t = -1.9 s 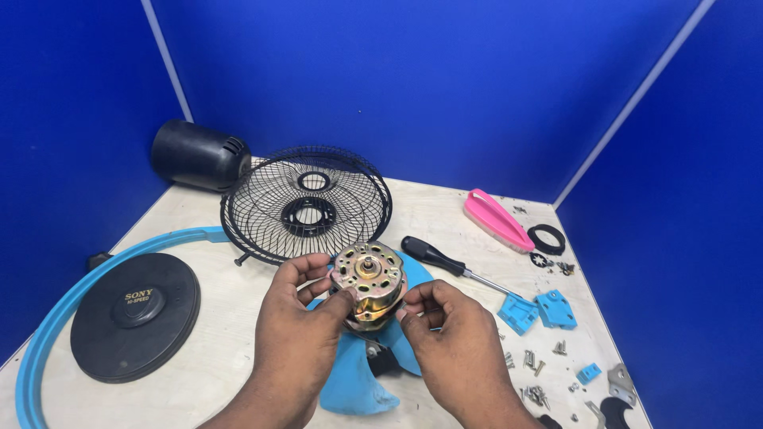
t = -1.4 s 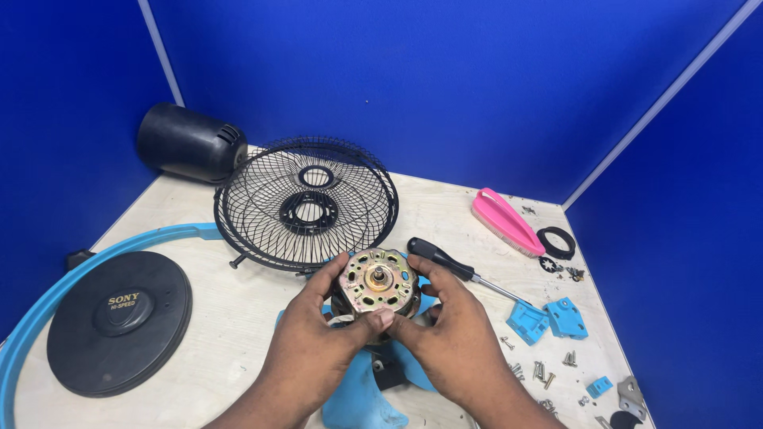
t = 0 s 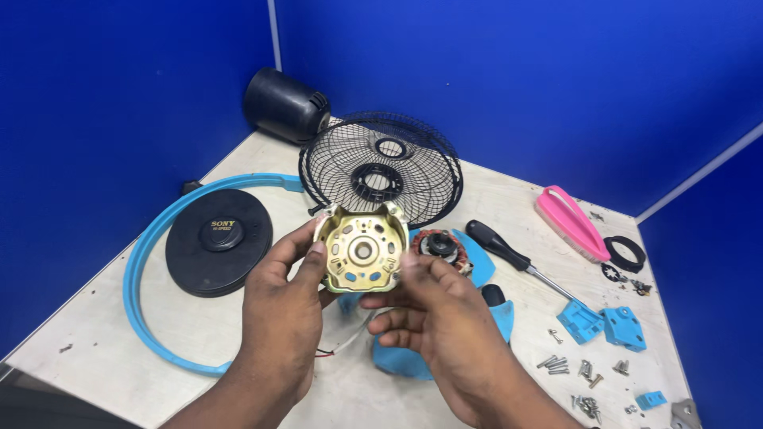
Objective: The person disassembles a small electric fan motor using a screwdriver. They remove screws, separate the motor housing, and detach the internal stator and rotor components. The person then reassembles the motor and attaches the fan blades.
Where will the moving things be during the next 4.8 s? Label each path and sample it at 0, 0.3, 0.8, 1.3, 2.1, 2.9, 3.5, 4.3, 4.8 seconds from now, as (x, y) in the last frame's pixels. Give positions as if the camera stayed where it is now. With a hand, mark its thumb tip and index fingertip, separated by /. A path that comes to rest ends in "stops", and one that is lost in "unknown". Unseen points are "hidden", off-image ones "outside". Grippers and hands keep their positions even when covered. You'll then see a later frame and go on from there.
brass-colored motor end cover: (362, 249) (307, 264) (300, 276) (293, 277) stops
small black plastic disc: (439, 243) (439, 243) (439, 243) (439, 243) (443, 246) (465, 223) (467, 236) (438, 245) (446, 234)
left hand: (319, 240)/(328, 225) (272, 246)/(275, 250) (260, 273)/(267, 253) (370, 286)/(373, 268) (426, 257)/(432, 232) (424, 249)/(430, 230) (436, 255)/(438, 236) (421, 253)/(436, 227) (428, 241)/(434, 230)
right hand: (413, 256)/(389, 279) (305, 292)/(323, 273) (267, 300)/(278, 303) (391, 303)/(383, 302) (443, 257)/(453, 236) (477, 220)/(465, 224) (485, 241)/(475, 242) (441, 260)/(445, 241) (452, 250)/(463, 215)

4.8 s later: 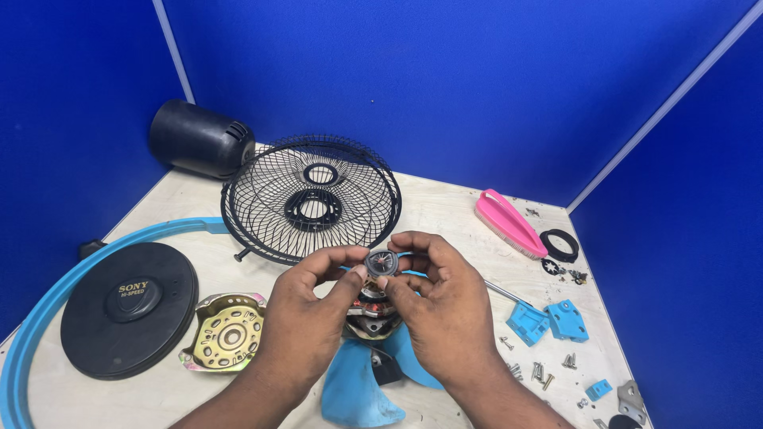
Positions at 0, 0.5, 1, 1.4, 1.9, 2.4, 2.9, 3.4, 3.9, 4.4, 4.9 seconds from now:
small black plastic disc: (381, 263) (379, 280) (395, 310) (425, 345) (489, 278) (546, 217) stops
yellow star-shaped spacer: (376, 281) (376, 281) (376, 281) (376, 281) (376, 281) (376, 281) (375, 280) (378, 269) (342, 267) (222, 337) (230, 336)
left hand: (360, 278)/(367, 263) (358, 300)/(361, 286) (368, 303)/(368, 286) (376, 309)/(379, 309) (366, 310)/(355, 287) (370, 320)/(355, 274) (370, 299)/(354, 265) (366, 280)/(363, 260) (332, 290)/(333, 261) (202, 363)/(199, 337) (215, 368)/(213, 329)
right hand: (386, 285)/(392, 244) (394, 305)/(403, 306) (405, 324)/(403, 316) (422, 334)/(422, 351) (454, 313)/(446, 320) (440, 300)/(436, 291) (381, 305)/(388, 265) (383, 286)/(387, 260) (345, 293)/(348, 254) (225, 381)/(239, 362) (230, 370)/(246, 362)

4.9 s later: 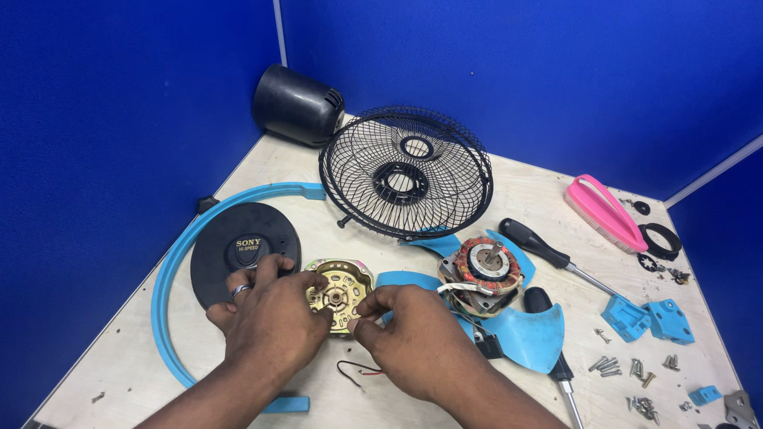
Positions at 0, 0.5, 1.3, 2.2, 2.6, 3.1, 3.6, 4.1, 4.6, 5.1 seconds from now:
copper-wound stator with wires: (484, 269) (484, 269) (484, 262) (502, 239) (479, 250) (394, 243) (359, 247) (380, 239) (402, 256) (410, 253)
left hand: (326, 326)/(318, 290) (452, 289)/(437, 246) (488, 288)/(461, 218) (490, 270)/(467, 208) (433, 240)/(428, 219) (337, 243)/(366, 250) (307, 261)/(348, 249) (326, 268)/(364, 256) (353, 260)/(388, 263) (390, 259)/(403, 272)
right hand: (354, 328)/(361, 323) (463, 294)/(476, 285) (493, 293)/(502, 235) (523, 279)/(535, 208) (538, 271)/(546, 204) (435, 338)/(430, 271) (434, 353)/(430, 324) (432, 370)/(425, 338) (429, 318)/(425, 290) (434, 301)/(428, 257)

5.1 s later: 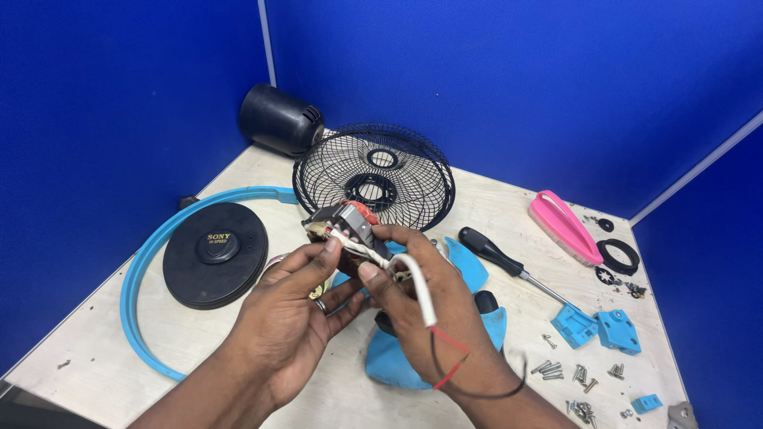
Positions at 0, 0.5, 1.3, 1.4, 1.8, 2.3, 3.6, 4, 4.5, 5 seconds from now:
copper-wound stator with wires: (349, 234) (371, 263) (370, 266) (370, 270) (386, 270) (372, 281) (204, 272) (189, 312) (207, 308) (201, 302)
left hand: (331, 237)/(347, 253) (354, 252)/(369, 260) (340, 250)/(351, 260) (343, 254)/(350, 261) (344, 256)/(354, 246) (354, 273)/(342, 248) (216, 275)/(226, 265) (218, 297)/(223, 297) (230, 308)/(232, 289) (234, 299)/(229, 287)
right hand: (364, 274)/(370, 240) (418, 241)/(398, 259) (431, 247)/(408, 271) (431, 247)/(410, 260) (449, 246)/(428, 259) (428, 251)/(405, 261) (293, 255)/(291, 258) (257, 308)/(265, 317) (271, 298)/(289, 303) (262, 298)/(278, 299)

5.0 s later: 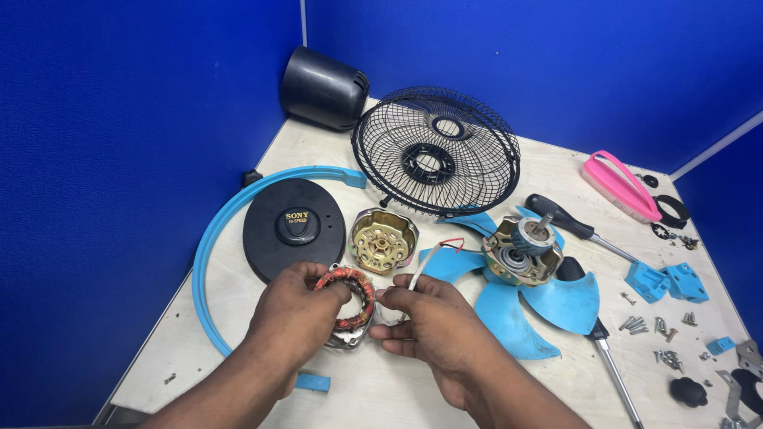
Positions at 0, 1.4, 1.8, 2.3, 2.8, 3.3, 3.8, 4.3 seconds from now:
copper-wound stator with wires: (346, 303) (364, 300) stops
blue fan blades with rotor and housing: (517, 260) (528, 260) (521, 256) (522, 253) (533, 258) (520, 278) stops
left hand: (345, 293)/(324, 279) (554, 242)/(529, 206) (539, 225)/(518, 200) (532, 221)/(510, 199) (536, 226)/(513, 208) (548, 268)/(527, 225) (522, 276)/(506, 234) (547, 312)/(508, 211)
right hand: (382, 291)/(385, 288) (562, 261)/(565, 232) (599, 257)/(592, 229) (586, 265)/(587, 222) (577, 265)/(572, 229) (560, 285)/(554, 247) (561, 306)/(552, 262) (570, 325)/(566, 293)

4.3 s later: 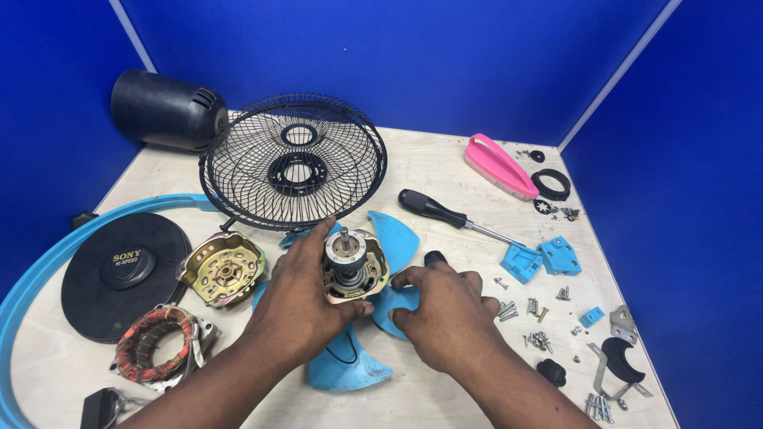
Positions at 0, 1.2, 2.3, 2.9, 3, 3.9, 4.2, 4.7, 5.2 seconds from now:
blue fan blades with rotor and housing: (352, 279) (358, 226) (397, 252) (389, 249) (384, 248) (394, 256) (399, 255) (394, 255) (416, 255)
left hand: (370, 314)/(326, 214) (309, 189)/(312, 214) (316, 216)/(327, 192) (322, 214)/(337, 221) (323, 207)/(332, 226) (352, 259)/(338, 212) (355, 247)/(333, 199) (341, 252)/(349, 220) (380, 260)/(369, 183)
right hand: (394, 324)/(400, 289) (418, 262)/(413, 241) (409, 243)/(384, 238) (394, 261)/(389, 238) (388, 266)/(389, 231) (405, 248)/(385, 247) (410, 253)/(393, 245) (405, 259)/(402, 240) (448, 237)/(403, 238)

